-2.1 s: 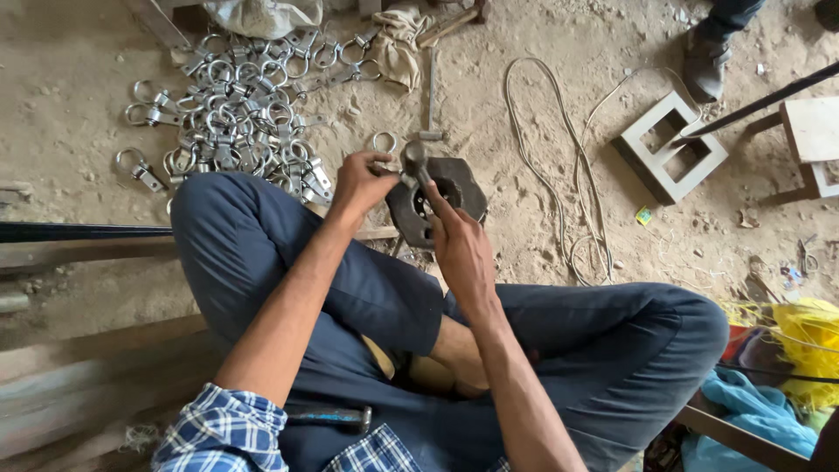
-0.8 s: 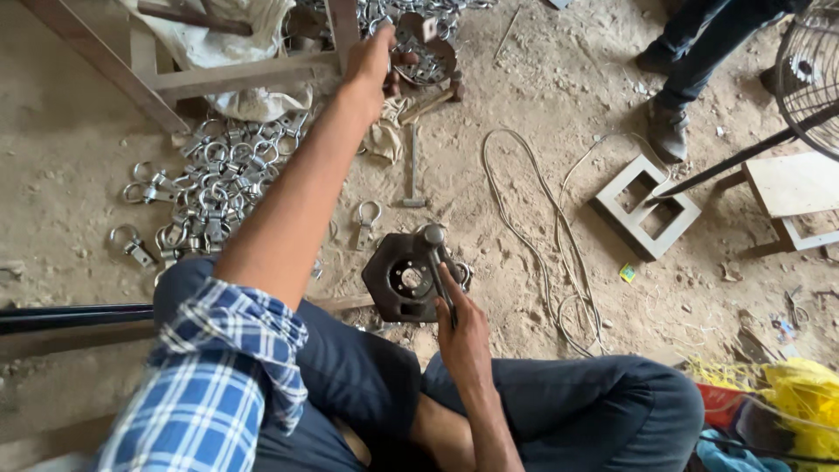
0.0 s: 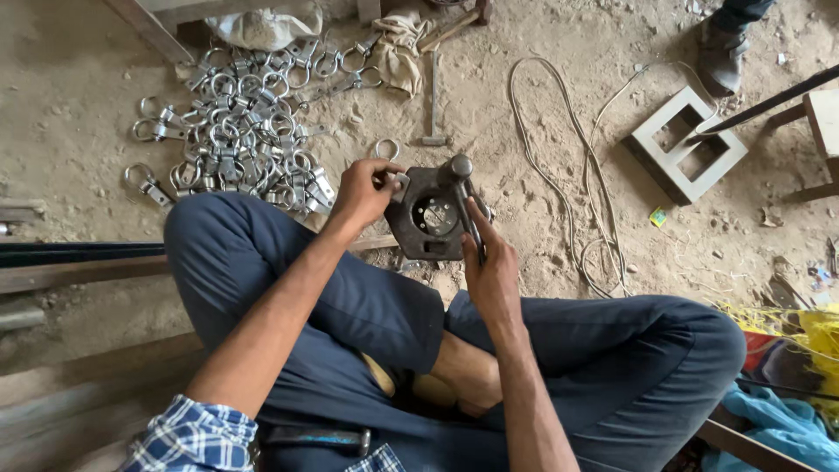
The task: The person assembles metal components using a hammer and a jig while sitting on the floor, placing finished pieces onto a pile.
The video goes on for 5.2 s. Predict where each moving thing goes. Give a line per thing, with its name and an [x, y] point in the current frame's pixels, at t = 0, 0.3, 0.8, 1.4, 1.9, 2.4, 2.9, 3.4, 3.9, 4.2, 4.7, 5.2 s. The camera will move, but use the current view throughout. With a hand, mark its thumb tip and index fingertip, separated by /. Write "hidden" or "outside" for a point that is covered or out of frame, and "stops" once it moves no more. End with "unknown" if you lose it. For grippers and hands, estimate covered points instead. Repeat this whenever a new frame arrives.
metal-handled hammer: [464, 193] [455, 189] [427, 176] [425, 168] [445, 188] [457, 204] [455, 198] [452, 206] stops
left hand: [400, 184]/[403, 172] [396, 180]/[396, 170] [356, 139]/[381, 166] [354, 132]/[382, 158] [399, 170]/[395, 165] outside [407, 195]/[410, 192] [411, 211]/[414, 187] [412, 211]/[406, 163] [414, 208]/[411, 162] stops
right hand: [465, 233]/[471, 199] [459, 232]/[462, 196] [442, 235]/[442, 197] [441, 226]/[437, 187] [452, 231]/[452, 193] [460, 248]/[464, 213] [463, 237]/[467, 207] [454, 247]/[466, 209] [454, 252]/[468, 214] stops

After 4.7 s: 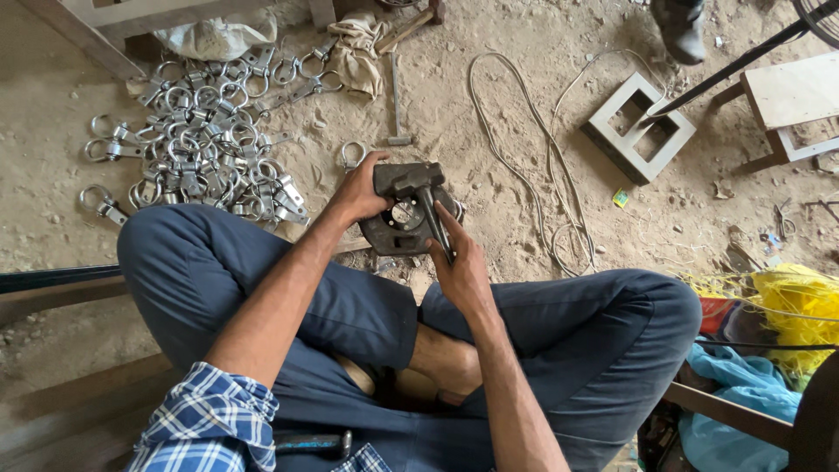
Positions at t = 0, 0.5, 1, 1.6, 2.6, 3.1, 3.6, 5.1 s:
metal-handled hammer: [426, 198] [427, 199] [470, 204] [491, 214] [394, 190] [642, 432] [551, 438] [574, 443]
left hand: [388, 206]/[387, 155] [388, 206]/[389, 159] [384, 189]/[393, 155] [406, 195]/[401, 161] [295, 130]/[291, 132] [319, 148]/[312, 128] [401, 320]/[404, 350] [394, 303]/[397, 337]
right hand: [430, 241]/[441, 201] [429, 242]/[439, 202] [457, 240]/[479, 211] [473, 253]/[492, 217] [385, 241]/[394, 199] [563, 458]/[589, 431] [528, 435]/[529, 418] outside

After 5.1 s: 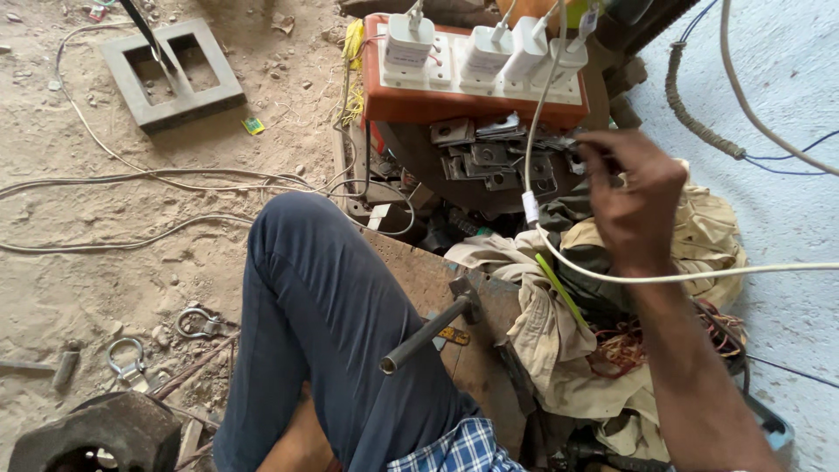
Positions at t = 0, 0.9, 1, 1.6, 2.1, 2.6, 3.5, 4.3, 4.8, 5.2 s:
small metal plate: [569, 140] [566, 145] [553, 144] [555, 121] [489, 279] [247, 403] outside [149, 456] [143, 466] [149, 459]
left hand: [323, 370]/[360, 370] [339, 373]/[366, 372] [342, 373]/[367, 372] [356, 371]/[373, 369] [138, 413]/[100, 407] [209, 341]/[132, 313] [134, 426]/[86, 421] [136, 416]/[86, 409] stops
right hand: [584, 140]/[583, 135] [549, 157]/[558, 123] [545, 154]/[548, 121] [575, 125]/[577, 123] [486, 243]/[480, 264] [305, 353]/[289, 323] [180, 434]/[170, 426] [191, 406]/[179, 401] [189, 414]/[176, 410] [189, 407]/[181, 402]

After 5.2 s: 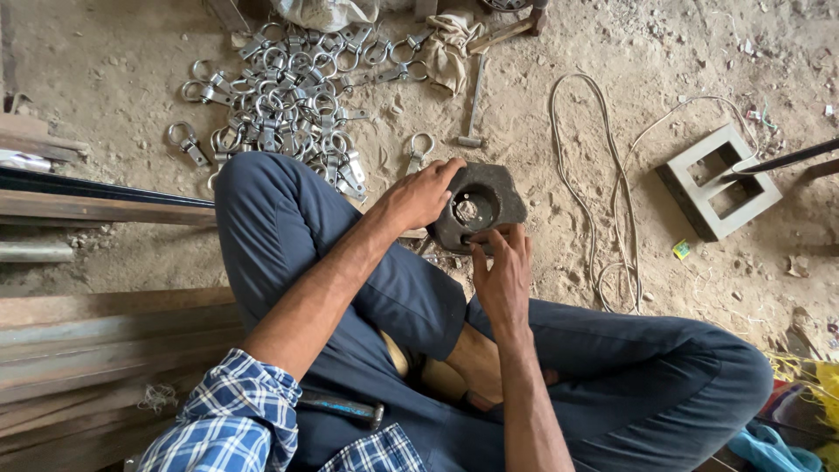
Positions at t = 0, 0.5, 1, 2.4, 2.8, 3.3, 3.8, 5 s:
dark steel punch with blue marking: [341, 406] [341, 406] [341, 406] [396, 401] [521, 322] [529, 249] [521, 244] [515, 250]
left hand: [449, 193]/[458, 159] [449, 193]/[458, 160] [449, 193]/[458, 159] [476, 237]/[488, 165] [470, 242]/[483, 170] [467, 242]/[486, 172] stops
right hand: [475, 247]/[478, 240] [474, 255]/[473, 239] [471, 256]/[473, 234] [403, 416]/[406, 393] [505, 331]/[512, 302] [523, 249]/[534, 226] [519, 245]/[532, 222] [522, 250]/[532, 234]

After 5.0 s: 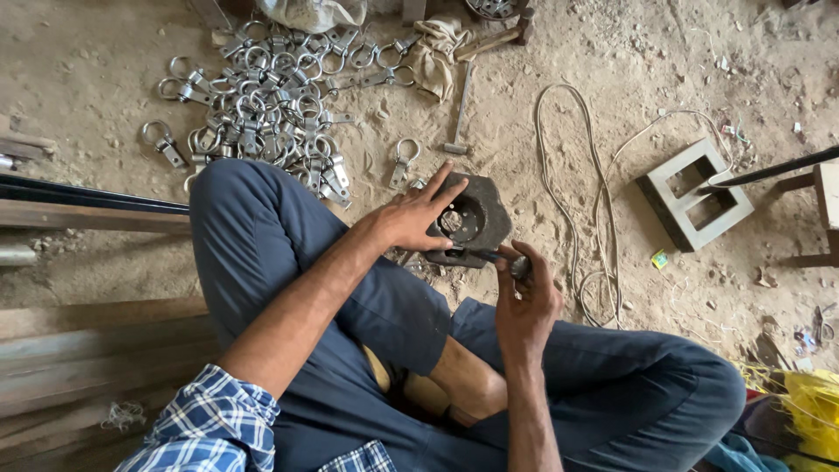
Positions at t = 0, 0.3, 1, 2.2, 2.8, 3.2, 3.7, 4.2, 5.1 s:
dark steel punch with blue marking: [496, 258] [494, 258] [498, 263] [499, 256] [498, 257] [511, 251] [507, 242] [495, 240] [479, 249]
left hand: [445, 248]/[462, 179] [444, 247]/[462, 179] [442, 247]/[462, 179] [443, 245]/[462, 175] [442, 245]/[461, 175] [442, 237]/[462, 170] [443, 237]/[464, 168] [442, 237]/[462, 166] [473, 263]/[498, 204]
right hand: [502, 259]/[513, 243] [499, 257]/[514, 237] [488, 262]/[507, 249] [489, 255]/[505, 241] [489, 255]/[505, 242] [498, 251]/[519, 238] [516, 250]/[532, 229] [507, 247]/[518, 224] [496, 262]/[490, 236]

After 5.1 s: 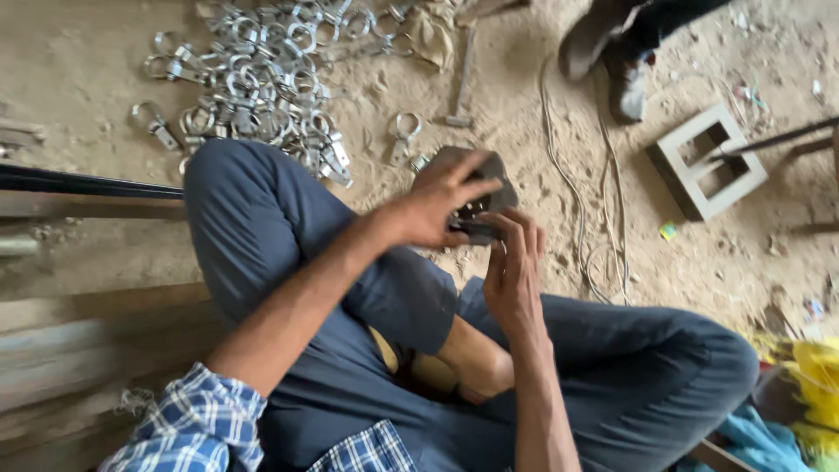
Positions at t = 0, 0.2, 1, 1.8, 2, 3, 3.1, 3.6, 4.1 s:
metal-handled hammer: hidden hidden hidden outside outside outside outside outside [656, 451]
dark steel punch with blue marking: [478, 229] [481, 233] [495, 225] [477, 183] [480, 186] [482, 192] [482, 193] [481, 207] [478, 204]
left hand: [473, 244]/[496, 181] [491, 247]/[499, 181] [497, 237]/[497, 213] [486, 202]/[483, 182] [487, 205]/[487, 186] [489, 208]/[490, 191] [489, 209]/[489, 192] [488, 220]/[485, 203] [485, 218]/[475, 202]
right hand: [498, 242]/[490, 216] [491, 242]/[509, 196] [643, 406]/[671, 402] outside outside outside outside outside outside/[642, 460]

